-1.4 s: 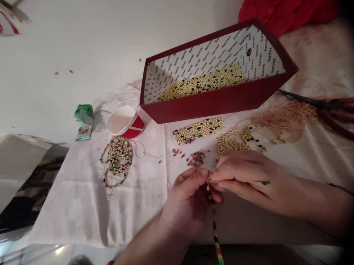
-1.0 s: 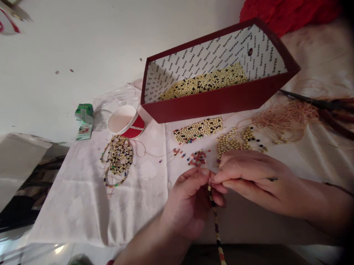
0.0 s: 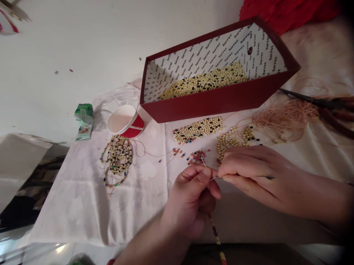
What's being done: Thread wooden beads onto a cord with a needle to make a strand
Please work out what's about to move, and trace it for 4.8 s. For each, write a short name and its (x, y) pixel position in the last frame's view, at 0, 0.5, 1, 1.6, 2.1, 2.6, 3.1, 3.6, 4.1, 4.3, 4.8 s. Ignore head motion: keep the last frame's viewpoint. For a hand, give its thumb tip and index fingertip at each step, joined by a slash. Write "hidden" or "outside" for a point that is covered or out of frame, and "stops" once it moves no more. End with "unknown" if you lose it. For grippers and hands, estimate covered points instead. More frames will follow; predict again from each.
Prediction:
beaded cord strand: (214, 229) (214, 230) (214, 229) (217, 231) (217, 234) (219, 234) (220, 230) (217, 222) (222, 219) (221, 220) (218, 221)
long metal needle: (244, 176) (251, 173) (253, 173) (251, 177) (264, 166) (264, 167) (249, 164) (244, 145) (233, 186) (237, 188) (244, 196)
left hand: (211, 168)/(213, 181) (221, 170)/(217, 184) (219, 170)/(216, 184) (222, 174)/(216, 182) (214, 175)/(211, 187) (205, 168)/(221, 173) (218, 173)/(219, 182) (213, 171)/(218, 178) (216, 174)/(217, 173) (218, 175)/(221, 175) (214, 170)/(218, 179)
right hand: (223, 173)/(227, 188) (232, 171)/(234, 187) (231, 170)/(221, 181) (229, 177)/(229, 188) (238, 162)/(240, 177) (236, 163)/(243, 182) (227, 164)/(232, 182) (227, 150)/(223, 164) (214, 183)/(203, 181) (213, 184)/(204, 181) (218, 180)/(220, 189)

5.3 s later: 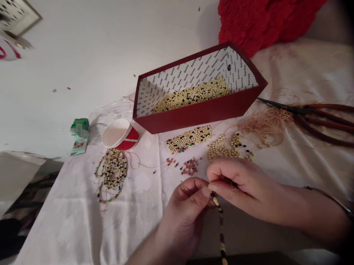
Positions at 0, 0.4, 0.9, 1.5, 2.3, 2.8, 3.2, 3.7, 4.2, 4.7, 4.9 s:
beaded cord strand: (222, 233) (222, 234) (216, 241) (223, 239) (216, 238) (226, 246) (239, 255) outside outside outside outside
long metal needle: (232, 185) (225, 165) (221, 163) hidden hidden (230, 136) (232, 135) hidden hidden hidden hidden
left hand: (211, 190)/(213, 193) (213, 189)/(217, 200) (208, 185)/(210, 196) (207, 187)/(209, 200) (189, 178)/(193, 189) (194, 176)/(195, 185) (202, 180)/(201, 188) (218, 191)/(218, 199) (214, 193)/(209, 194) (213, 213)/(209, 207) (212, 224)/(207, 217)
right hand: (210, 182)/(221, 193) (204, 174)/(216, 186) (203, 169)/(215, 182) (204, 164)/(224, 177) (206, 158)/(218, 171) (214, 141)/(220, 154) (217, 140)/(222, 149) (229, 120)/(236, 127) (228, 114)/(229, 116) (237, 121)/(238, 117) (241, 124)/(242, 119)

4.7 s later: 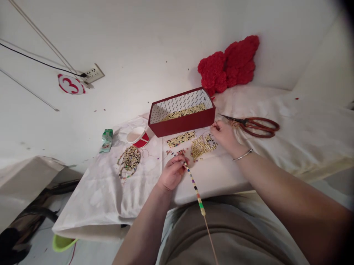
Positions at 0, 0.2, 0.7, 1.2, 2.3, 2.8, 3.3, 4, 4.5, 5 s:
beaded cord strand: (197, 192) (193, 198) (196, 201) (195, 198) (196, 193) (197, 189) (197, 182) (196, 169) (187, 146) (175, 132)
left hand: (186, 162)/(186, 164) (185, 166)/(184, 168) (184, 167)/(183, 170) (183, 165)/(183, 170) (181, 165)/(181, 169) (182, 165)/(183, 169) (180, 161)/(177, 166) (180, 146)/(180, 153) (181, 123)/(178, 130) (172, 117)/(171, 122)
right hand: (209, 127)/(211, 125) (211, 128)/(213, 126) (215, 132)/(217, 129) (212, 141)/(215, 140) (214, 138)/(216, 140) (212, 140)/(215, 142) (211, 142)/(214, 143) (213, 129)/(221, 137) (197, 108)/(206, 115) (174, 101)/(179, 106)

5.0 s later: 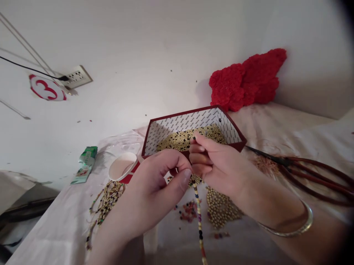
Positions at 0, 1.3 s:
beaded cord strand: (200, 222) (176, 242)
left hand: (188, 172)/(186, 184) (156, 156)/(156, 170)
right hand: (188, 132)/(197, 143) (176, 200)/(174, 198)

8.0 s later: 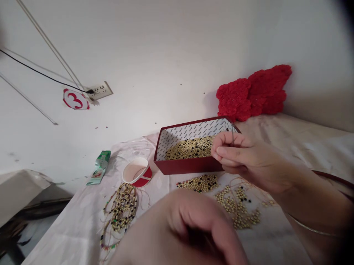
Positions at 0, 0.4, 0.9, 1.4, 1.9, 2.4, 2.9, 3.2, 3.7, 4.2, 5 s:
beaded cord strand: hidden (190, 232) (192, 237) (200, 245) (201, 230) (200, 230) (199, 230) (199, 230) (204, 230) (205, 230) (201, 231)
long metal needle: (232, 135) (221, 150) (217, 152) (230, 149) (244, 146) (245, 162) (250, 167) (251, 169) (252, 173) (257, 185) (238, 177)
left hand: (242, 252)/(221, 255) (198, 161)/(197, 166) (199, 166)/(204, 165) (199, 169)/(205, 167) (197, 163)/(195, 172) (200, 168)/(204, 174) (202, 173)/(205, 173) (201, 171)/(204, 173) (202, 170)/(201, 176) (204, 170)/(202, 168) (204, 168)/(198, 175)
right hand: (212, 151)/(218, 153) (202, 161)/(210, 169) (200, 156)/(210, 167) (200, 154)/(212, 170) (233, 126)/(217, 151) (233, 148)/(220, 162) (236, 154)/(223, 168) (234, 155)/(222, 170) (231, 161)/(218, 170) (228, 174)/(220, 180) (214, 164)/(202, 175)

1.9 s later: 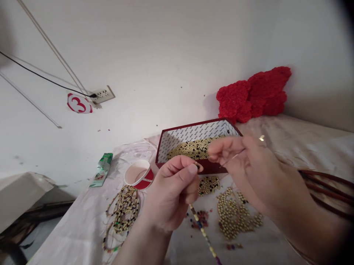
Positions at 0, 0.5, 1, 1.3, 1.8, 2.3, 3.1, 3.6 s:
long metal needle: (243, 149) (244, 164) (249, 169) (250, 171) (251, 175) (255, 187) (238, 179) (216, 164)
left hand: (198, 165)/(196, 174) (201, 170)/(205, 177) (203, 175)/(206, 175) (202, 173)/(205, 175) (203, 173)/(202, 178) (204, 172)/(203, 170) (205, 170)/(199, 177) (192, 159)/(185, 176)
right hand: (233, 129)/(217, 154) (232, 150)/(220, 164) (235, 156)/(223, 170) (234, 158)/(222, 172) (231, 163)/(219, 172) (228, 176)/(220, 182) (215, 167)/(203, 177) (213, 160)/(215, 171)

